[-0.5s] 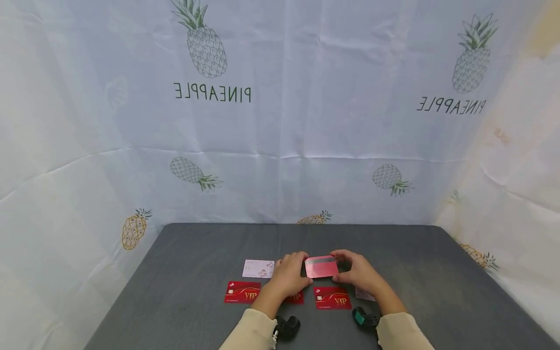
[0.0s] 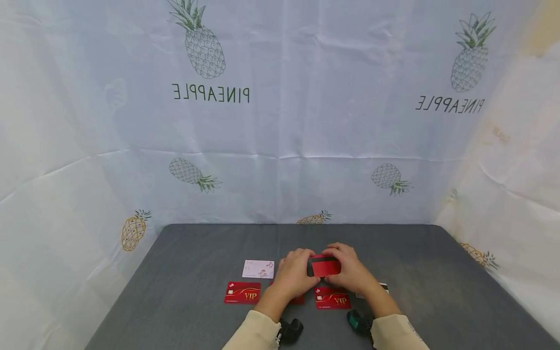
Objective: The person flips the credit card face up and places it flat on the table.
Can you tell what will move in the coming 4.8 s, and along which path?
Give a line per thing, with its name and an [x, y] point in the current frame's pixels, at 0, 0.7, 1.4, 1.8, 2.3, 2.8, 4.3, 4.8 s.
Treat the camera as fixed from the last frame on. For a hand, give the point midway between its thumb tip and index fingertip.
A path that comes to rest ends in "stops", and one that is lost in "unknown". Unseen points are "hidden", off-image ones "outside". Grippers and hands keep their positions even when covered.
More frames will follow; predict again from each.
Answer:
red and white credit card: [325, 266] [325, 263] [319, 261] [318, 262] [317, 266] [316, 270] stops
left hand: [318, 269] [318, 265] [316, 266] [312, 265] [311, 268] [307, 272] stops
right hand: [324, 269] [322, 263] [321, 264] [324, 265] [324, 269] [324, 273] [359, 278] [383, 296]

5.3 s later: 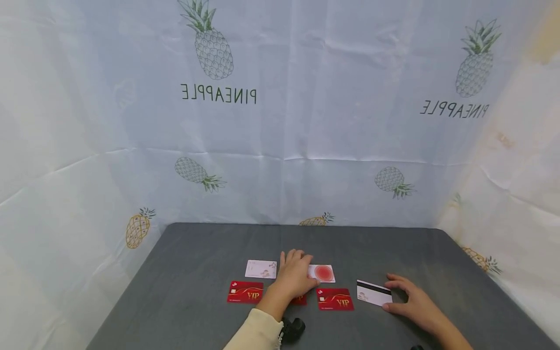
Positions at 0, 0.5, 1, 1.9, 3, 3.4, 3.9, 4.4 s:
pale pink floral credit card: [374, 294] [376, 293] [378, 292] [375, 291] [385, 287] [380, 285] [377, 288] [379, 296]
left hand: [316, 273] [335, 277] [360, 297] [364, 296] [372, 292] [368, 288] [364, 289] [367, 300]
right hand: [386, 298] [389, 299] [388, 293] [385, 296] [378, 290] [381, 287] [381, 292] [381, 303]

